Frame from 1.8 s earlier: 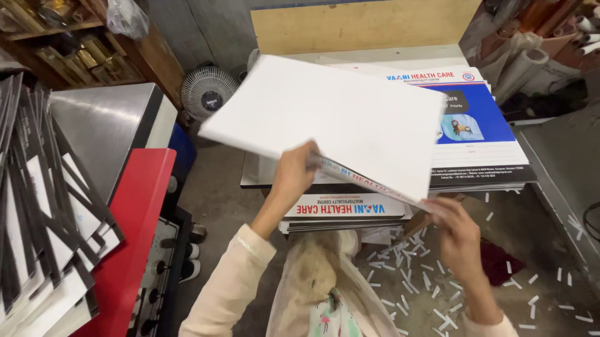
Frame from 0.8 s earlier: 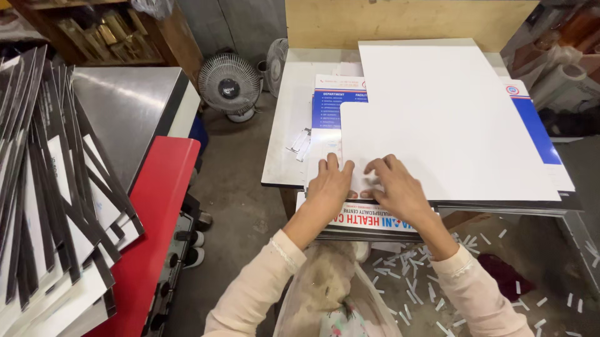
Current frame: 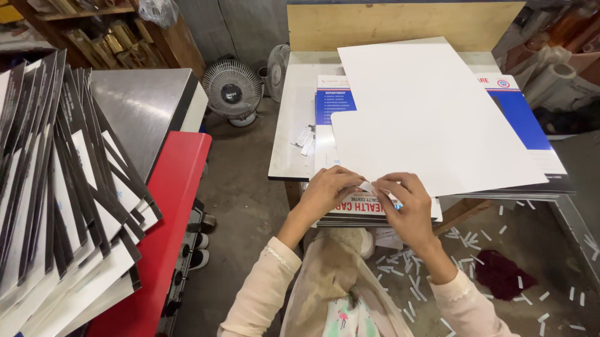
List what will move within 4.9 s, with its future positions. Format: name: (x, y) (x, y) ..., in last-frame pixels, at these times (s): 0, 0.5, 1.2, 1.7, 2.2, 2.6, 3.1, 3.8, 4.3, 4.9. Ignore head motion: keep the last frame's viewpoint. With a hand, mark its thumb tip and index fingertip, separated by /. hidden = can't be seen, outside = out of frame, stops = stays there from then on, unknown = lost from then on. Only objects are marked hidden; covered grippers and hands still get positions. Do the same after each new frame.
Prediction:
printed card folder with white inside: (429, 120) (422, 117) (424, 113) (428, 117) (430, 121) (425, 128) (391, 130) (338, 120) (325, 133) (319, 126)
small white tape backing strip: (367, 187) hidden hidden hidden (362, 188) (526, 212) hidden hidden hidden hidden
left hand: (356, 189)/(362, 179) (358, 196)/(366, 184) (354, 197)/(363, 185) (355, 198)/(362, 187) (356, 196)/(362, 185) (358, 195)/(358, 190) (382, 206)/(376, 206) (356, 165)/(334, 139) (355, 169)/(344, 144) (389, 191)/(397, 170)
right hand: (379, 190)/(379, 181) (365, 189)/(364, 183) (364, 190)/(363, 184) (362, 193)/(364, 189) (366, 191)/(366, 185) (503, 213)/(519, 208) (401, 214)/(404, 209) (425, 201)/(429, 202) (352, 224)/(369, 181) (378, 219)/(417, 174)

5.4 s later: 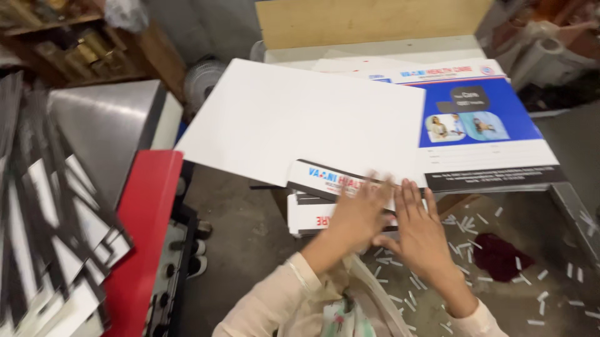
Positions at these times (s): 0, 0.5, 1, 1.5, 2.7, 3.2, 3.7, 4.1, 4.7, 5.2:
printed card folder with white inside: (314, 129) (307, 134) (206, 141) outside outside outside outside hidden hidden hidden
printed card folder with white inside: (455, 131) (455, 131) (455, 131) (455, 131) (455, 131) (401, 141) (410, 89) (321, 81) (316, 143) (313, 143)
left hand: (386, 213)/(384, 178) (345, 212)/(330, 169) (263, 162)/(255, 120) outside outside outside (375, 249)/(360, 201) (362, 190)/(389, 162) (348, 182)/(341, 173) (353, 178)/(338, 150)
right hand: (374, 239)/(402, 186) (390, 220)/(389, 192) (284, 210)/(293, 152) outside (115, 192)/(25, 184) (355, 237)/(352, 202) (421, 174)/(418, 177) (449, 195)/(437, 190) (387, 186)/(403, 177) (416, 157)/(425, 134)

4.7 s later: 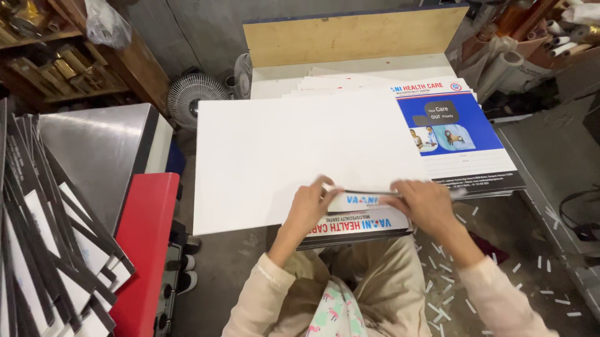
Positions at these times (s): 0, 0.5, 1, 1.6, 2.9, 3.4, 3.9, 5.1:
printed card folder with white inside: (309, 159) (309, 155) (384, 136) (365, 126) (358, 132) (358, 129) (360, 127) (371, 141)
left hand: (343, 195)/(335, 187) (346, 191)/(330, 165) (331, 167)/(338, 158) (327, 229)/(327, 216) (318, 228)/(324, 214) (319, 233)/(328, 216) (316, 227)/(324, 214) (365, 240)/(367, 233)
right hand: (379, 197)/(393, 188) (402, 168)/(408, 147) (454, 243)/(448, 228) (346, 229)/(333, 227) (340, 226)/(332, 217) (332, 225)/(332, 221) (334, 221)/(329, 217) (396, 241)/(394, 230)

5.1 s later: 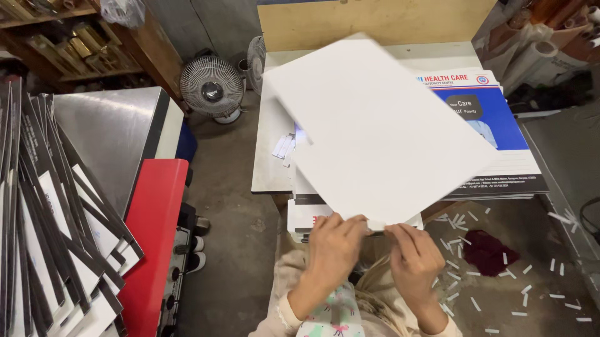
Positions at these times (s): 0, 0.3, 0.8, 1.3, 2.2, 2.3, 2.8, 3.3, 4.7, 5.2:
printed card folder with white inside: (373, 131) (310, 137) (287, 125) (284, 126) (302, 119) (301, 119) (307, 132) (325, 152) outside outside
left hand: (363, 233)/(365, 226) (348, 218)/(344, 200) (323, 162)/(311, 142) (318, 161)/(311, 141) (370, 189)/(369, 170) (371, 196)/(366, 169) (369, 249)/(369, 209) (298, 192)/(304, 180) (43, 258)/outside outside
right hand: (395, 235)/(393, 224) (412, 214)/(412, 207) (395, 170)/(405, 167) (360, 192)/(389, 149) (381, 198)/(383, 179) (379, 200)/(381, 179) (392, 227)/(381, 219) (409, 220)/(406, 216) (1, 202)/outside (9, 234)/outside

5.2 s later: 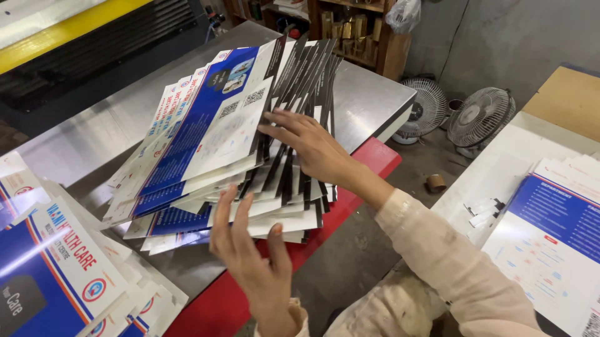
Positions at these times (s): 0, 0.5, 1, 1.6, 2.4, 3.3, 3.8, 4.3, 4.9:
printed card folder with white inside: (206, 131) (223, 118) (211, 130) (255, 128) (257, 134) (254, 130) (247, 129) (234, 114) (239, 118)
fanned pile of black-edged folders: (239, 150) (252, 133) (248, 143) (264, 159) (264, 158) (259, 152) (252, 151) (248, 142) (255, 152)
left hand: (274, 219)/(245, 196) (238, 56)/(214, 67) (249, 128)/(242, 121) (268, 155)/(267, 134) (286, 160)/(257, 138) (281, 156)/(258, 129) (276, 170)/(243, 136) (279, 148)/(244, 123) (275, 135)/(243, 118)
right hand: (305, 153)/(263, 127) (342, 164)/(328, 166) (312, 135)/(324, 146) (304, 183)/(325, 163) (291, 209)/(315, 155) (280, 189)/(293, 148) (268, 243)/(272, 206) (249, 239)/(250, 193) (419, 305)/(437, 254)

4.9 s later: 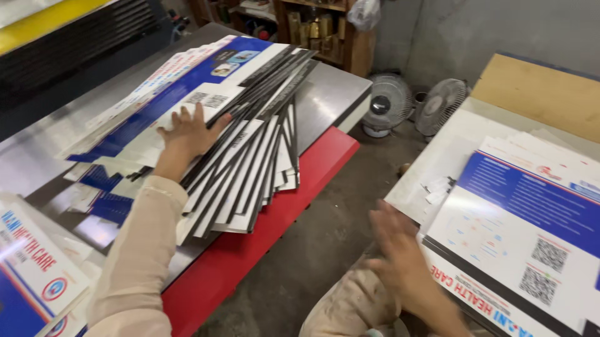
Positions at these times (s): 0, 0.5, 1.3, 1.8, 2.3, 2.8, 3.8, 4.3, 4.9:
printed card folder with white inside: (187, 103) (164, 95) (164, 95) (164, 95) (164, 95) (164, 95) hidden hidden hidden
printed card folder with white inside: (525, 225) (594, 253) (586, 186) (526, 186) (508, 143) (499, 201) (500, 209) outside outside
fanned pile of black-edged folders: (211, 139) (193, 134) stops
left hand: (227, 118)/(195, 105) (464, 202)/(464, 151) (539, 315)/(551, 268) (525, 266)/(569, 279) (517, 274)/(547, 278) (492, 275)/(484, 266) (470, 279)/(481, 242) (471, 226)/(490, 221) (474, 282)/(494, 258)
right hand: (368, 261)/(380, 212) (485, 316)/(528, 283) (537, 280)/(540, 271) (544, 290)/(548, 281) (503, 282)/(508, 270) (518, 304)/(524, 296) outside (497, 311)/(492, 292) (494, 294)/(503, 278)

